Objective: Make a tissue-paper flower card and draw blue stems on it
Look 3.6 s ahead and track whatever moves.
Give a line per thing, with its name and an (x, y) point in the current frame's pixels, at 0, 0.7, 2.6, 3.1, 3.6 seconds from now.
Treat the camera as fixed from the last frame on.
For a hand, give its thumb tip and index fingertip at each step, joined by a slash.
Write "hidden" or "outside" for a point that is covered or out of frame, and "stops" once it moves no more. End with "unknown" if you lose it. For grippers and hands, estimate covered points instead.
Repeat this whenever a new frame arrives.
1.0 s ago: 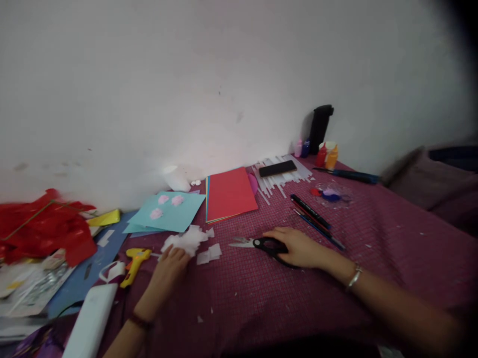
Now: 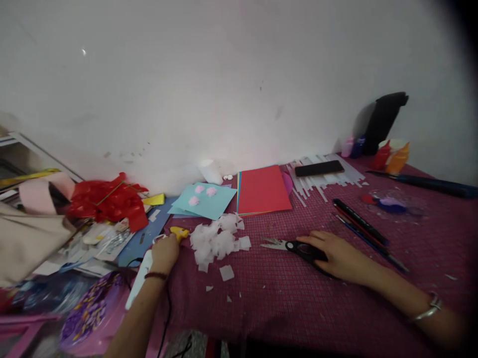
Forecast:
yellow glue gun: (178, 235) (148, 212) (177, 240) stops
left hand: (178, 238)/(175, 241) (150, 228)/(143, 220) (151, 250)/(144, 245) (148, 285)/(129, 263) unknown

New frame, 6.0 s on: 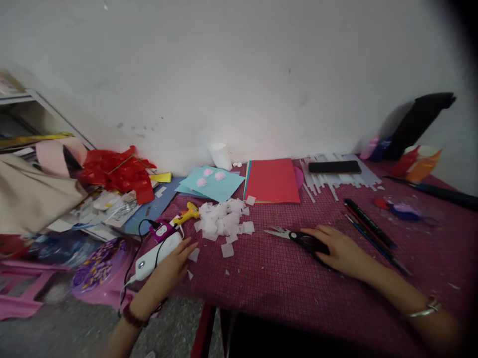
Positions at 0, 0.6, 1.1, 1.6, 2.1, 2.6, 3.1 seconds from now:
pile of white tissue squares: (223, 220) (223, 220) (223, 220) (229, 219) (249, 210) stops
left hand: (185, 266)/(199, 245) (208, 212)/(210, 200) (227, 256)/(235, 242) (214, 215)/(214, 210) (241, 222)/(241, 226) (254, 197)/(255, 192) (250, 199)/(249, 197)

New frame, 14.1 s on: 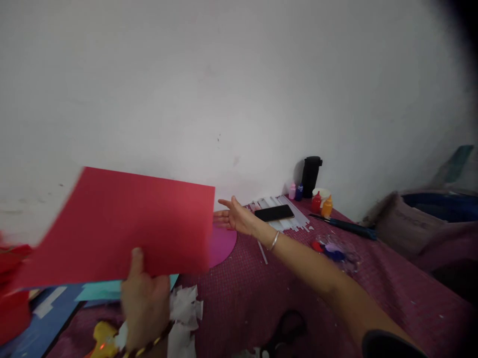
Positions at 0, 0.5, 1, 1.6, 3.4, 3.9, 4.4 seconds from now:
red-topped stack of colored paper: (131, 227) (218, 233) (221, 237) (216, 230) stops
black smartphone: (274, 213) (274, 213) (274, 213) (274, 213) (270, 214) (270, 208) (357, 285)
light blue paper with pink flowers: (101, 291) (101, 291) (101, 291) (132, 275) (147, 251) stops
left hand: (173, 267)/(155, 255) (216, 242)/(216, 239) (222, 251)/(229, 256) (115, 287)/(119, 286) (211, 247)/(203, 250) (247, 245)/(241, 252) (262, 230)/(261, 233)
right hand: (226, 206)/(219, 205) (239, 214)/(239, 212) (238, 218)/(240, 214) (221, 252)/(215, 248) (283, 220)/(277, 207) (277, 217)/(274, 202) (374, 298)/(352, 268)

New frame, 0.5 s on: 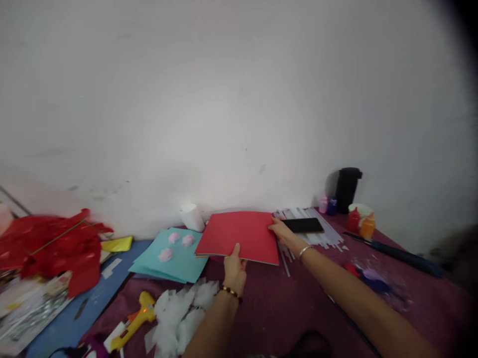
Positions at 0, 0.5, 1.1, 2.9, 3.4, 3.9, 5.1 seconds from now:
black smartphone: (302, 226) (302, 226) (302, 226) (296, 224) (296, 218) (401, 322) (432, 357)
light blue paper with pink flowers: (172, 256) (172, 256) (169, 257) (178, 242) stops
left hand: (238, 243)/(238, 241) (243, 253)/(249, 259) (156, 265)/(158, 265) (234, 246)/(226, 248) (268, 250)/(262, 257) (286, 240)/(284, 242) (282, 225)/(286, 224)
right hand: (261, 220)/(262, 218) (261, 224)/(263, 220) (242, 254)/(237, 249) (309, 232)/(303, 218) (303, 229)/(301, 213) (427, 343)/(394, 299) outside/(428, 333)

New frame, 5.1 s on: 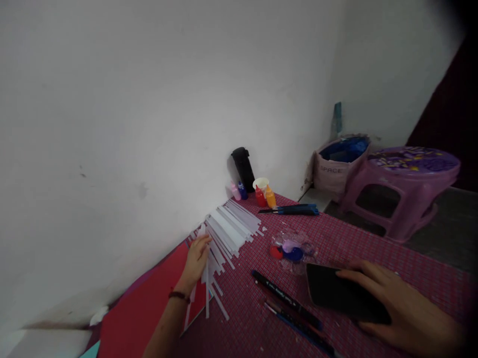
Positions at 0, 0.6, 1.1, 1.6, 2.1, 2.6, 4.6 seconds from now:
left hand: (206, 246)/(211, 240) (213, 244)/(219, 231) (211, 243)/(219, 232) (210, 243)/(218, 240) (216, 243)/(226, 243) (231, 241)/(237, 243) (214, 238)/(212, 241)

